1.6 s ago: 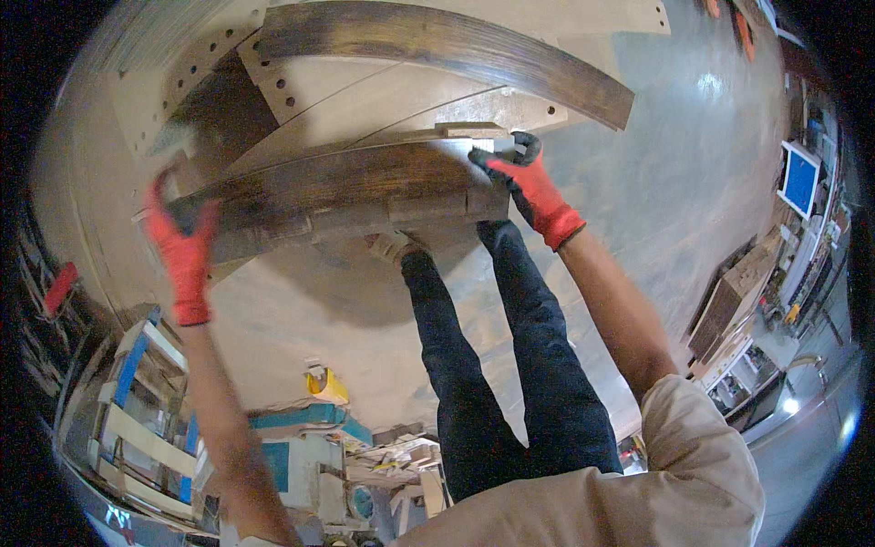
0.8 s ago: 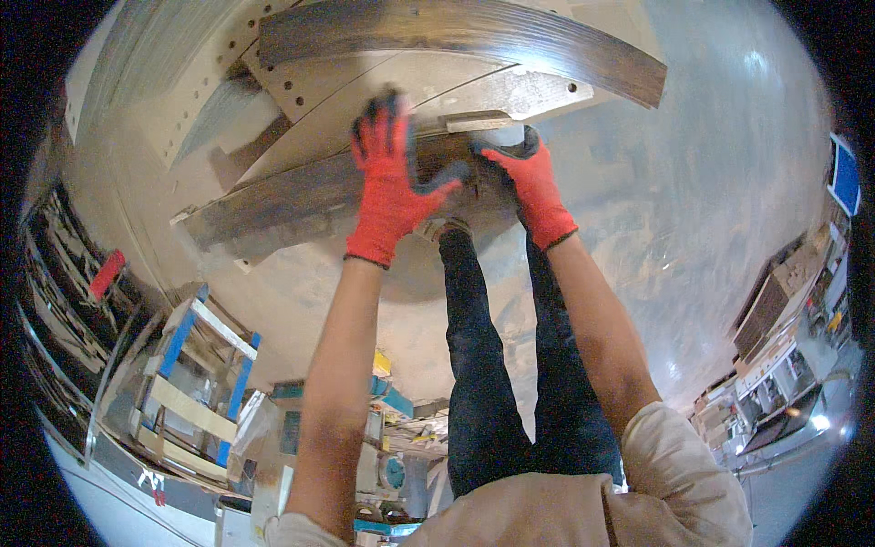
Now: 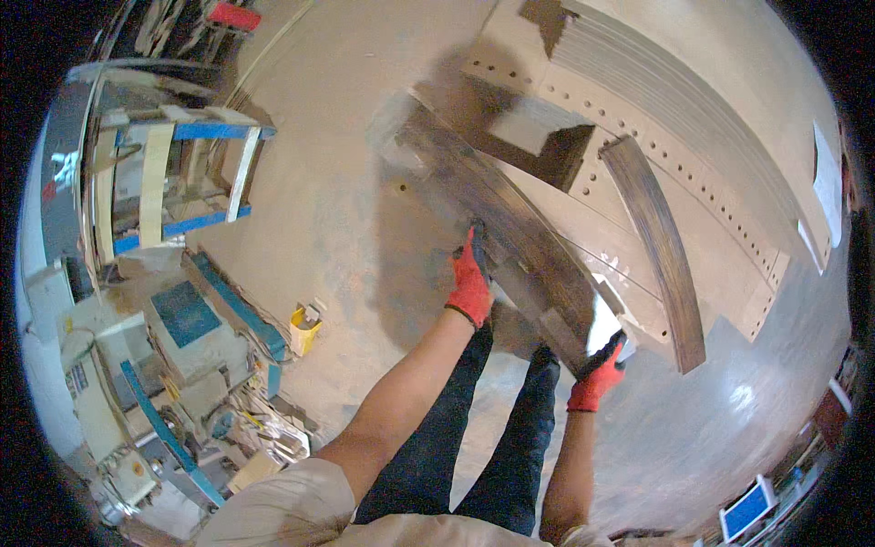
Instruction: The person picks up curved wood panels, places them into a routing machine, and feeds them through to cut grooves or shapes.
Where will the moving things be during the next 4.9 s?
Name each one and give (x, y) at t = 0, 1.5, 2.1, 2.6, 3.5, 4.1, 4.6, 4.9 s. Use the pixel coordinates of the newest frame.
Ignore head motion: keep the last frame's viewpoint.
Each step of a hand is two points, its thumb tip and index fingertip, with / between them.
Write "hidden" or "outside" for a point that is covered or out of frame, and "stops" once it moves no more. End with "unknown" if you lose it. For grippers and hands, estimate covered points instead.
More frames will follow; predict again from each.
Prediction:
curved dark wood panel: (517, 226) outside (293, 534) (283, 536) (293, 535) (286, 535) (273, 536) (267, 541)
wooden routing jig with stop blocks: (495, 260) outside (304, 540) (294, 544) (303, 541) (296, 542) (285, 543) (277, 546)
left hand: (469, 230)/(483, 230) outside outside outside outside/(304, 546) outside/(299, 545) outside/(287, 544) outside/(277, 546)
right hand: (620, 336)/(614, 338) (161, 489)/(156, 476) (128, 456)/(120, 445) (125, 450)/(120, 444) (116, 453)/(110, 453) (116, 451)/(106, 450) (195, 514)/(184, 504) (250, 520)/(236, 507)

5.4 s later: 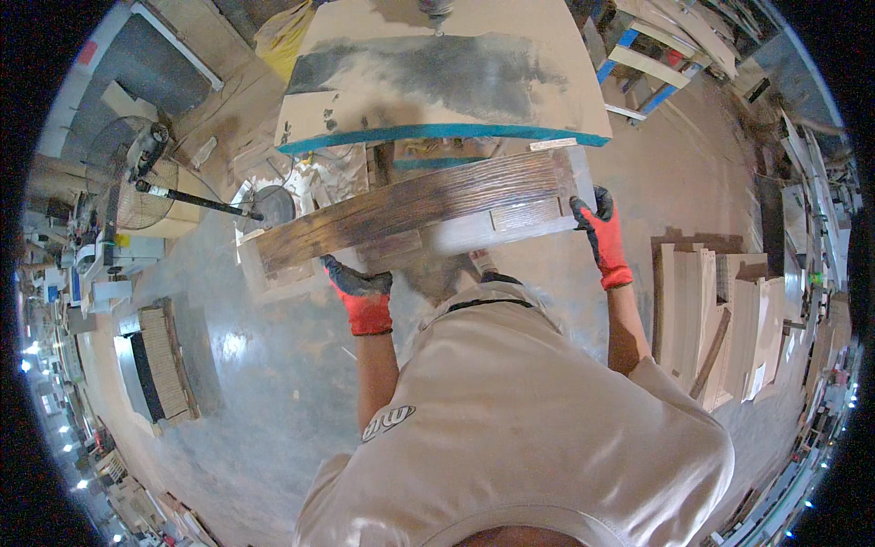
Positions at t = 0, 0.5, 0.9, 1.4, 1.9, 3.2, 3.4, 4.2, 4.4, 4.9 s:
curved dark wood panel: (417, 204) (416, 201) (411, 203) (411, 168) (403, 119) (397, 135) (383, 107) (366, 75) (369, 72) (370, 70)
wooden routing jig with stop blocks: (424, 239) (420, 239) (413, 235) (413, 205) (411, 147) (395, 129) (386, 133) (371, 101) stops
left hand: (324, 248)/(336, 233) (330, 242)/(346, 225) (340, 245)/(348, 230) (349, 217)/(357, 205) (353, 176)/(359, 169) (249, 192)/(237, 189) (240, 182)/(246, 177) (254, 143)/(241, 147) (253, 141)/(242, 144) (253, 132)/(242, 137)
right hand: (576, 203)/(580, 191) (584, 208)/(593, 195) (588, 211)/(591, 201) (569, 186)/(587, 171) (520, 109)/(555, 95) (573, 110)/(601, 107) (526, 87)/(553, 83) (488, 53)/(517, 49) stops

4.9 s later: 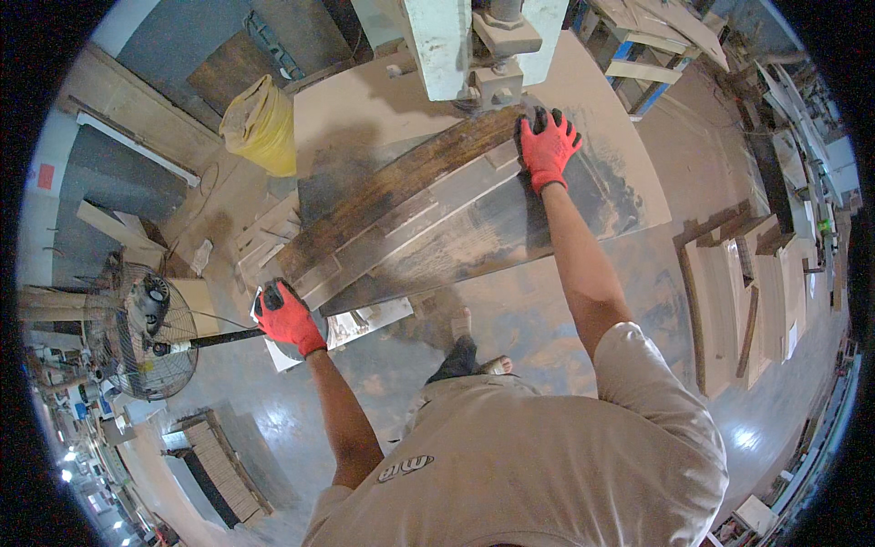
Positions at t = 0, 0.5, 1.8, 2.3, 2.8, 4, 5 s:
curved dark wood panel: (399, 183) (394, 174) (406, 149) (420, 141) (437, 139) (466, 133) (501, 136)
wooden routing jig with stop blocks: (413, 219) (406, 207) (412, 182) (424, 174) (441, 170) (472, 166) (504, 166)
left hand: (278, 283)/(266, 289) (273, 263)/(261, 271) (276, 217)/(265, 224) (284, 204)/(269, 210) (293, 189)/(276, 194) (323, 172)/(303, 177) (360, 155)/(339, 156)

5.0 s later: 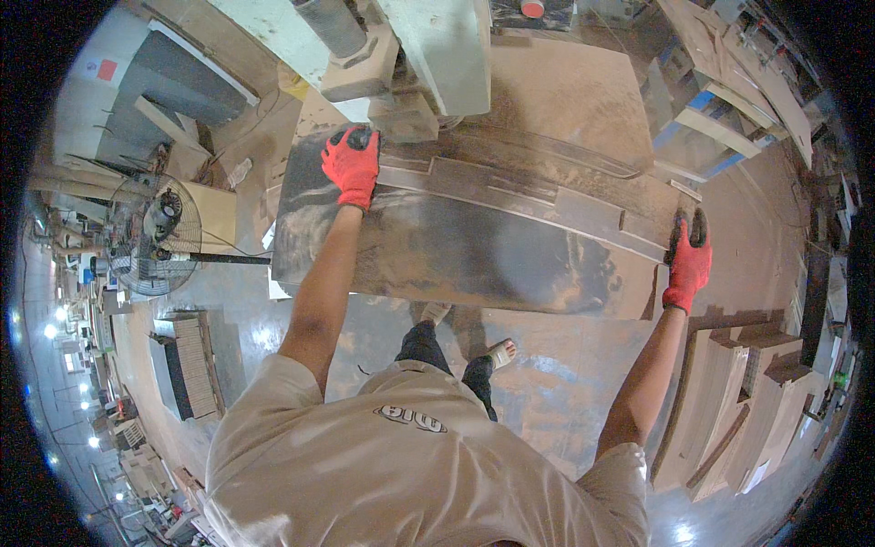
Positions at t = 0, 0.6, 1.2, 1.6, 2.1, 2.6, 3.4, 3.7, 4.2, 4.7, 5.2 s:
curved dark wood panel: (522, 159) (528, 167) (533, 177) (535, 184) (536, 185) (536, 189) (538, 200) (540, 209) (506, 253) (446, 266) (425, 271)
wooden routing jig with stop blocks: (514, 193) (519, 201) (521, 209) (523, 218) (524, 221) (523, 223) (524, 234) (526, 241) (497, 286) (439, 288) (419, 290)
left hand: (375, 135)/(356, 130) (380, 135)/(358, 127) (384, 134)/(363, 124) (386, 134)/(365, 124) (386, 134)/(367, 123) (389, 134)/(370, 123) (395, 132)/(376, 122) (404, 135)/(387, 124) (361, 192)/(337, 179) (297, 236)/(270, 220) (273, 243)/(251, 227)
right hand: (682, 218)/(702, 214) (690, 231)/(708, 229) (690, 253)/(709, 250) (688, 264)/(709, 263) (686, 270)/(709, 270) (685, 277)/(708, 280) (684, 296)/(707, 300) (681, 305)/(704, 315) (668, 324)/(689, 323) (708, 354)/(715, 336) (702, 361)/(720, 345)

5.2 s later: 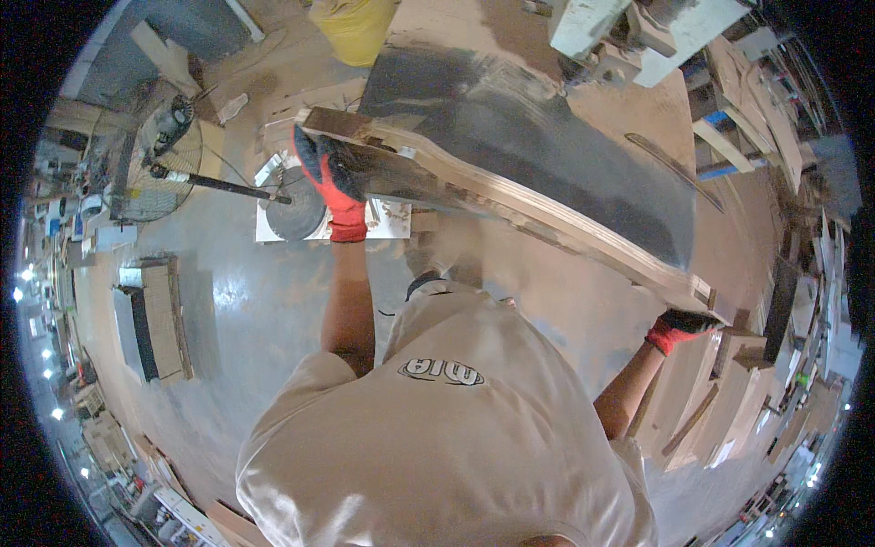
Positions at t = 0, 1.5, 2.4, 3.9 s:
curved dark wood panel: (513, 201) (514, 185) (493, 186) (591, 75)
wooden routing jig with stop blocks: (503, 219) (504, 216) (489, 217) (500, 200)
left hand: (330, 153)/(299, 136) (323, 136)/(309, 128) (363, 135)/(350, 135) (405, 118)/(367, 90)
right hand: (709, 316)/(718, 308) (677, 243)/(673, 245) (467, 193)/(477, 151) (591, 144)/(615, 80)

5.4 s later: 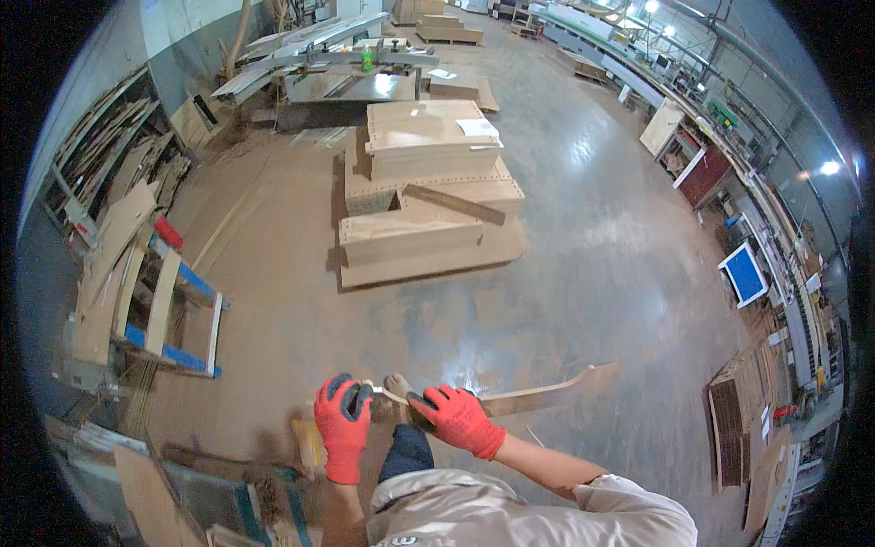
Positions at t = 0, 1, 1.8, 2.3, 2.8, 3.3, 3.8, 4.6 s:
curved dark wood panel: (495, 403) (411, 274) (458, 315) (467, 279) (467, 295) (468, 287) (482, 349) (414, 269)
left hand: (366, 397)/(351, 385) (334, 279)/(336, 279) (326, 331)/(319, 339) (454, 256)/(447, 247) (451, 258)/(442, 255) (446, 262)/(444, 257) (447, 261)/(442, 258) (434, 314)/(424, 315)
right hand: (427, 426)/(412, 400) (433, 286)/(417, 280) (432, 335)/(419, 334) (444, 378)/(438, 371) (456, 378)/(442, 383) (433, 358)/(425, 368) (425, 386)/(418, 386) (433, 275)/(430, 264)

